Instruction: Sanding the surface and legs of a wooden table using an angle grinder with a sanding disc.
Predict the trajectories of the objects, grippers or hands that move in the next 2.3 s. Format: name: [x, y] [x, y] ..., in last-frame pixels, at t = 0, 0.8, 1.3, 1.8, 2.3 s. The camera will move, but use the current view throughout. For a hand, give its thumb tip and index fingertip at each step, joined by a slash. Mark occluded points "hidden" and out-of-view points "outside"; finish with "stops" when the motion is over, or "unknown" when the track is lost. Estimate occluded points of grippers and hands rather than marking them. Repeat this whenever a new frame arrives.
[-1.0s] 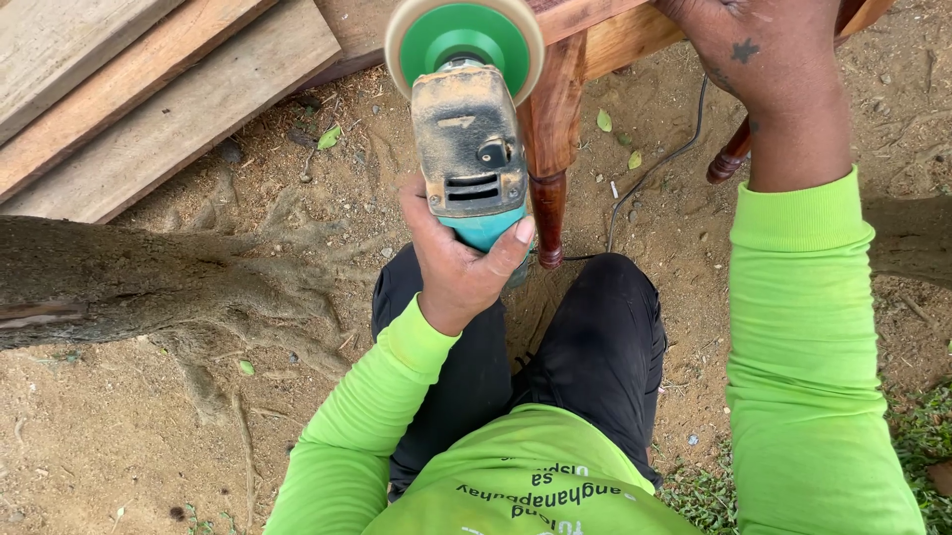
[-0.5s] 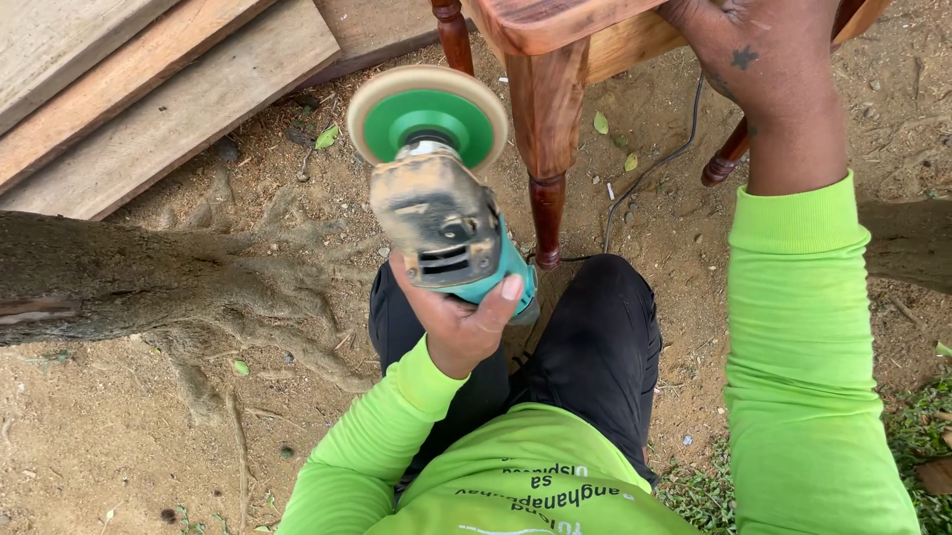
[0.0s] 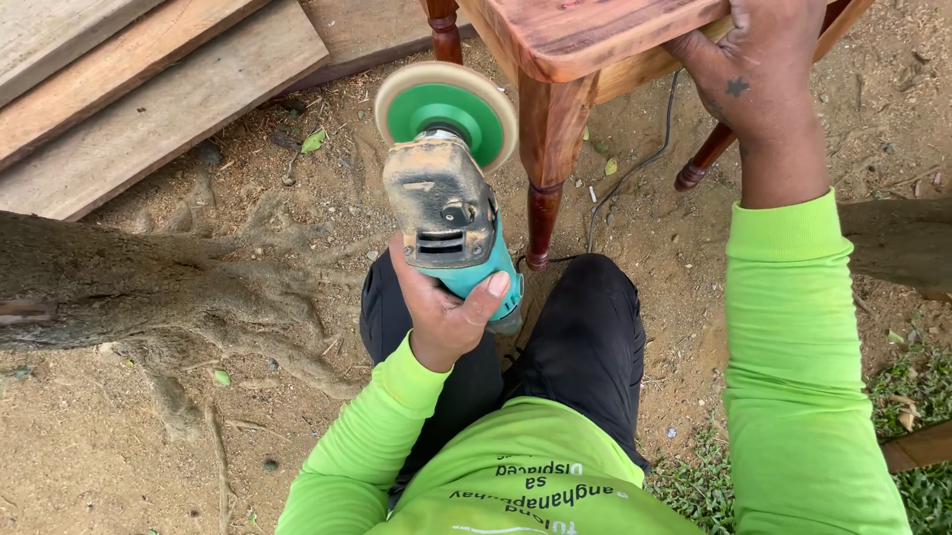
teal angle grinder with green sanding disc: [445, 201] [430, 239] [455, 188] stops
reddish wooden table: [625, 30] [646, 79] stops
left hand: [498, 282]/[431, 212] [490, 314]/[410, 242] [505, 277]/[438, 211] [512, 270]/[444, 207] [507, 266]/[440, 201]
right hand: [671, 39]/[698, 0] [657, 111]/[662, 66] [695, 86]/[721, 56] [700, 84]/[722, 54] [698, 87]/[724, 64]

